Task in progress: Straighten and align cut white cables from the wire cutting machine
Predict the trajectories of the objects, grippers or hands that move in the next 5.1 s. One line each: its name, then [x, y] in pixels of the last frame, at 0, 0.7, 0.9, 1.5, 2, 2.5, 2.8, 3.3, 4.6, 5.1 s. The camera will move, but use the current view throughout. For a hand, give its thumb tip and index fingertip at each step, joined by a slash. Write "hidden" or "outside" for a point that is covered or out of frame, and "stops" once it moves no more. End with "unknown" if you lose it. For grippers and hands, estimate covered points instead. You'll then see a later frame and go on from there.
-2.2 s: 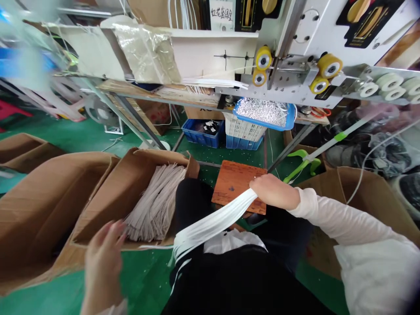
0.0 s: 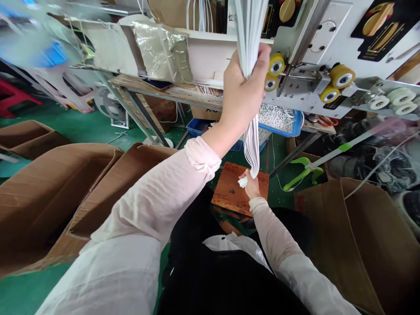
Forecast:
bundle of white cables: [249, 88] [174, 137] [175, 149] [152, 199] [198, 236] [212, 228] [218, 227] [217, 216] [168, 209] [208, 225]
single white tie cable: hidden hidden hidden hidden hidden hidden hidden hidden [204, 108] [235, 195]
left hand: [265, 50]/[268, 53] [180, 101]/[182, 114] [178, 115]/[177, 127] [106, 186]/[104, 192] [226, 204]/[224, 192] [248, 192]/[248, 194] [249, 192]/[246, 194] [229, 224]/[226, 223] [175, 195]/[182, 192] [238, 199]/[232, 204]
right hand: [246, 170]/[244, 176] [250, 174]/[250, 172] [250, 176]/[249, 173] [251, 187]/[253, 190] [255, 195]/[256, 199] [250, 186]/[246, 166] [236, 181]/[229, 184] [215, 167]/[216, 173] [205, 124]/[204, 128] [245, 195]/[249, 204]

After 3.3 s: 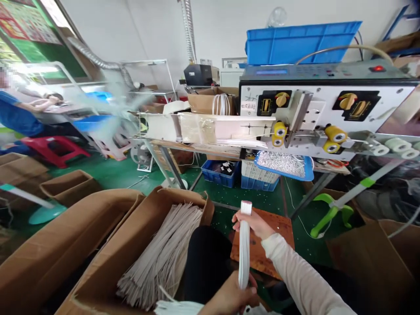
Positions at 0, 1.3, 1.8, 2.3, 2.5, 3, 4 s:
bundle of white cables: [243, 278] [192, 268] [235, 292] [246, 307] [248, 306] [246, 303] [242, 307]
single white tie cable: hidden [224, 159] [262, 250] [255, 249] [252, 253] [252, 254] [263, 247]
left hand: [258, 291]/[254, 288] [200, 250]/[205, 245] [265, 254]/[258, 261] [264, 249]/[265, 271] [264, 243]/[268, 267] [267, 251]/[264, 266] [263, 253]/[266, 252]
right hand: [236, 215]/[237, 221] [225, 172]/[223, 175] [272, 250]/[279, 262] [268, 258]/[263, 260] [267, 245]/[266, 247] [261, 254]/[261, 257] [261, 257]/[264, 262]

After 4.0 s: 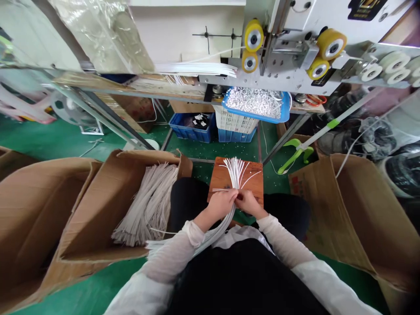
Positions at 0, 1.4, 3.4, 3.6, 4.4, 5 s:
bundle of white cables: [215, 234] [219, 228] [217, 228] [219, 227] [216, 190] [165, 200]
single white tie cable: [235, 191] [238, 196] [235, 189] [235, 194] [206, 172] [159, 183]
left hand: [234, 196]/[237, 194] [234, 193]/[231, 194] [229, 189]/[232, 190] [224, 189]/[228, 190] [191, 228]/[193, 220] [137, 232]/[141, 228]
right hand: [233, 198]/[235, 201] [233, 199]/[237, 202] [237, 190]/[237, 194] [240, 195]/[241, 198] [208, 150]/[212, 151] [156, 159]/[161, 158]

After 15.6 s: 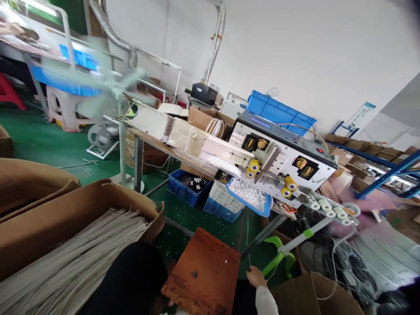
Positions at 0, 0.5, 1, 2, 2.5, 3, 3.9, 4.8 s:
bundle of white cables: [220, 164] [220, 164] [220, 164] [215, 163] [247, 227] [255, 275] [247, 180] [158, 230]

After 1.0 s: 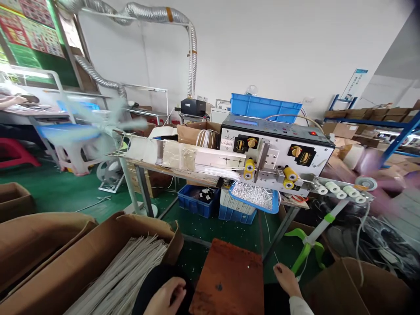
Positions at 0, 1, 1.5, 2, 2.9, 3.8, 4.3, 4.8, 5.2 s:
bundle of white cables: [211, 171] [210, 174] [251, 233] [267, 281] [244, 184] [168, 255] outside outside outside

